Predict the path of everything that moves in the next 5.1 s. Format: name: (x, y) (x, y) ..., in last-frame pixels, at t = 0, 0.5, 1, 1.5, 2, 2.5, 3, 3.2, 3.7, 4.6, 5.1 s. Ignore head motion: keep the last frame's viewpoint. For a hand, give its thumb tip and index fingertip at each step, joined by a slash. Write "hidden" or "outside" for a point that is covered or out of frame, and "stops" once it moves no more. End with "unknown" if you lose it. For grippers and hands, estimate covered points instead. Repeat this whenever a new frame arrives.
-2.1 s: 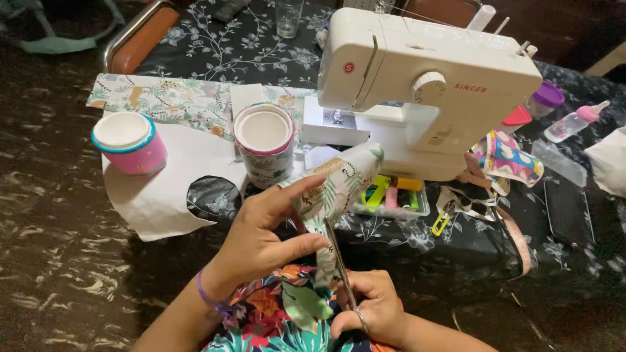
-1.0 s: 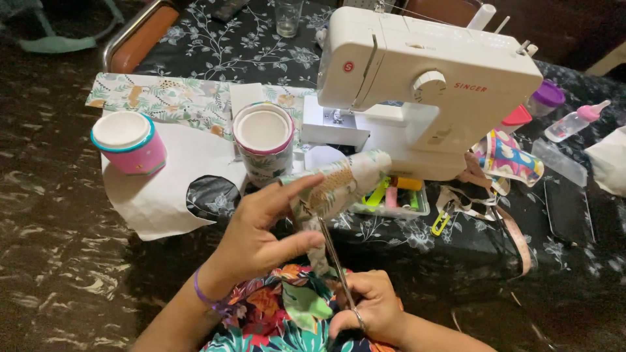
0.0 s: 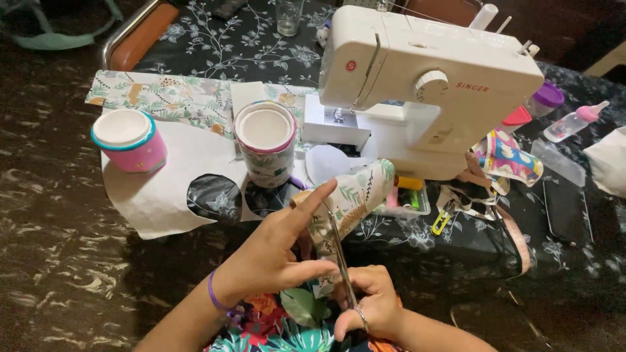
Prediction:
metal scissors: (343, 268) (340, 274) (344, 269) (339, 275) (340, 273) (339, 273) (341, 268) (340, 267) (351, 265) (486, 204) (474, 189)
leaf-print fabric sleeve: (356, 194) (348, 186) (362, 192) (337, 179) (358, 194) (354, 194) (354, 193) (354, 194) (346, 186) (352, 176) (321, 168)
narrow leaf-print fabric strip: (323, 252) (320, 260) (328, 269) (320, 259) (323, 267) (322, 267) (316, 275) (317, 275) (319, 261) (313, 221) (276, 210)
left hand: (337, 269)/(333, 182) (319, 233)/(322, 179) (330, 244)/(341, 192) (313, 226)/(315, 177) (321, 241)/(332, 185) (323, 244)/(332, 186) (330, 253)/(339, 184) (332, 256)/(339, 185) (324, 244)/(326, 174) (322, 222)/(330, 165) (278, 203)/(287, 147)
right hand: (338, 328)/(347, 307) (342, 338)/(345, 309) (339, 332)/(352, 308) (335, 330)/(353, 311) (343, 335)/(345, 313) (330, 328)/(349, 309) (340, 333)/(344, 306) (337, 330)/(346, 304) (339, 326)/(344, 297) (473, 226)/(479, 230) (342, 185)/(338, 175)

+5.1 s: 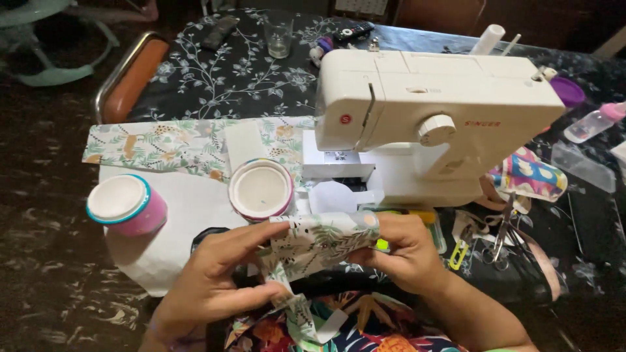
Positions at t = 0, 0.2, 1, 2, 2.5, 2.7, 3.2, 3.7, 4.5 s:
leaf-print fabric sleeve: (328, 241) (336, 205) (318, 201) (405, 234) (331, 223) (320, 219) (322, 226) (326, 232) (328, 227)
narrow leaf-print fabric strip: (284, 288) (211, 243) (202, 197) stops
pink cup with teal rim: (128, 206) (128, 206) (129, 206) (310, 252) (306, 240) (308, 246) (306, 252) (324, 235) (324, 235)
left hand: (285, 289)/(288, 225) (168, 214)/(137, 173) (158, 201)/(71, 170) (309, 286)/(293, 222) (308, 275)/(282, 233) (302, 271)/(281, 237) (308, 267)/(292, 227) (296, 252)/(290, 226) (298, 248)/(289, 230)
right hand: (351, 255)/(346, 241) (361, 203)/(359, 205) (346, 191)/(340, 181) (440, 229)/(432, 221) (346, 226)/(356, 218) (335, 215)/(339, 204) (329, 244)/(353, 239) (333, 272)/(343, 254) (355, 300)/(304, 238)

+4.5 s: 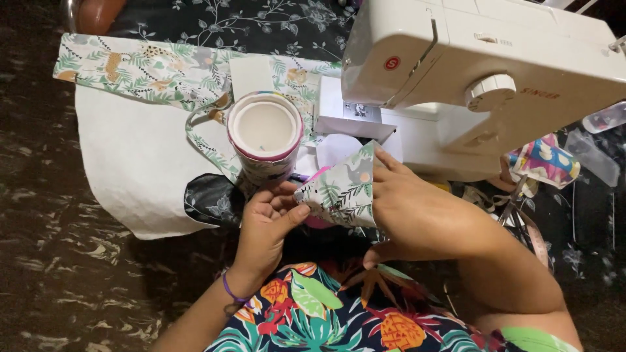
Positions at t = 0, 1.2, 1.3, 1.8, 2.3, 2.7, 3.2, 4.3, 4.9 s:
leaf-print fabric sleeve: (342, 191) (352, 221) (352, 230) (350, 249) (330, 274) (351, 300) (324, 336) (365, 284) (354, 244)
left hand: (305, 209)/(296, 188) (316, 217)/(321, 180) (313, 219)/(316, 185) (316, 214)/(321, 202) (322, 237)/(324, 230) (313, 260)/(314, 252) (331, 292)/(331, 284) (321, 242)/(322, 243) (323, 204)/(321, 207)
right hand: (364, 270)/(318, 200) (373, 198)/(358, 156) (412, 145)/(371, 160) (363, 203)/(328, 195) (362, 254)/(338, 249) (380, 269)/(345, 283) (355, 345)/(330, 337) (369, 243)/(365, 242) (355, 196)/(358, 197)

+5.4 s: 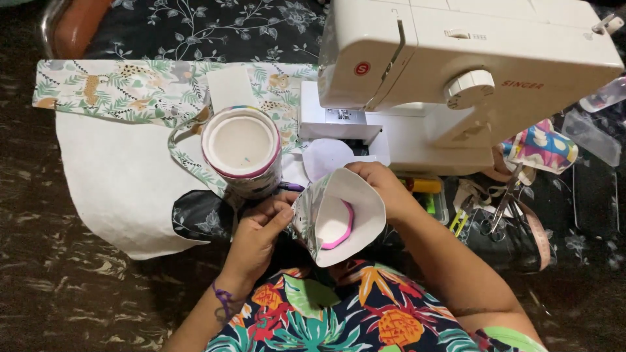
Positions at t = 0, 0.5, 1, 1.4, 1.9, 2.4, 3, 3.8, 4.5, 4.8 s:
leaf-print fabric sleeve: (335, 217) (330, 228) (329, 229) (324, 233) (322, 228) (322, 218) (324, 215) (328, 222) (335, 224) (339, 218)
pink cup with teal rim: (331, 222) (331, 222) (323, 229) (323, 231) (321, 227) (321, 216) (324, 210) (329, 218) (337, 223) (344, 218)
left hand: (290, 208)/(292, 216) (294, 221)/(292, 217) (322, 269)/(306, 188) (290, 255)/(305, 196) (298, 253)/(297, 198) (294, 244)/(292, 196) (294, 248)/(291, 198) (317, 216)/(307, 220) (309, 229)/(322, 214) (330, 236)/(328, 228)
right hand: (340, 185)/(338, 188) (365, 198)/(359, 168) (343, 250)/(344, 221) (340, 243)/(338, 223) (335, 240)/(332, 224) (325, 244)/(343, 206) (345, 235)/(351, 202) (343, 231)/(344, 227) (348, 242)/(373, 193) (331, 254)/(371, 192)

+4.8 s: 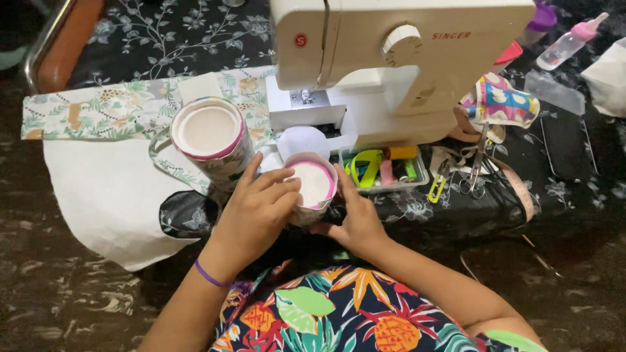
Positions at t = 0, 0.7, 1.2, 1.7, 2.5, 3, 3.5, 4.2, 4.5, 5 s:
leaf-print fabric sleeve: (311, 193) (317, 210) (310, 214) (302, 228) (283, 262) (278, 260) (295, 264) stops
pink cup with teal rim: (311, 187) (317, 208) (305, 208) (298, 221) (281, 251) (277, 250) (295, 262) stops
purple pen: (282, 175) (282, 175) (282, 175) (282, 175) (297, 188) (420, 175) (331, 266) (334, 259) (344, 251) (355, 254)
left hand: (303, 208)/(299, 199) (322, 259)/(315, 177) (316, 255)/(296, 183) unknown
right hand: (313, 231)/(339, 166) (324, 253)/(345, 176) (380, 224)/(399, 188) (424, 202)/(426, 197) (327, 186)/(327, 190) (455, 208)/(467, 194) (375, 323)/(398, 327) (375, 317)/(399, 322) (387, 311)/(408, 314) (398, 317)/(424, 328)

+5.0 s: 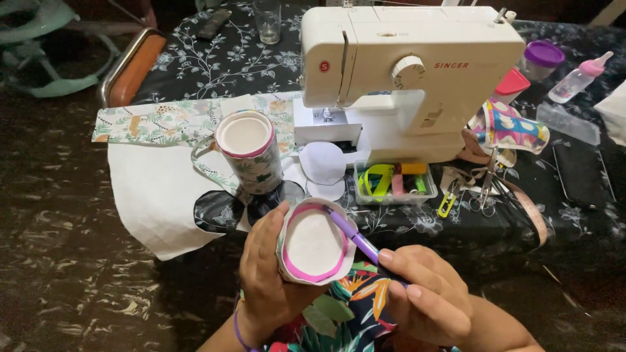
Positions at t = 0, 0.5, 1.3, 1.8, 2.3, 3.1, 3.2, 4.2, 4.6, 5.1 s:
leaf-print fabric sleeve: (315, 243) (314, 243) (315, 261) (320, 268) (320, 281) (320, 293) (320, 294) (294, 230) (297, 231) (298, 232)
pink cup with teal rim: (314, 242) (313, 241) (316, 262) (320, 269) (319, 281) (318, 291) (318, 293) (290, 230) (293, 231) (294, 232)
purple pen: (365, 245) (369, 248) (344, 254) (343, 261) (336, 274) (340, 280) (338, 279) (408, 275) (394, 267) (396, 253)
left hand: (336, 269)/(279, 218) (329, 268)/(276, 220) (317, 314)/(304, 212) (313, 322)/(312, 216) (302, 334)/(327, 225) (290, 341)/(337, 236) (289, 342)/(338, 237) (310, 265)/(314, 248) (325, 266)/(326, 249) (325, 255)/(330, 240)
right hand: (398, 288)/(419, 294) (401, 301)/(425, 304) (390, 287)/(402, 275) (389, 296)/(409, 289) (387, 303)/(398, 290) (399, 291)/(401, 275) (398, 288)/(400, 273) (428, 298)/(430, 280) (398, 285)/(406, 271) (399, 267)/(405, 256)

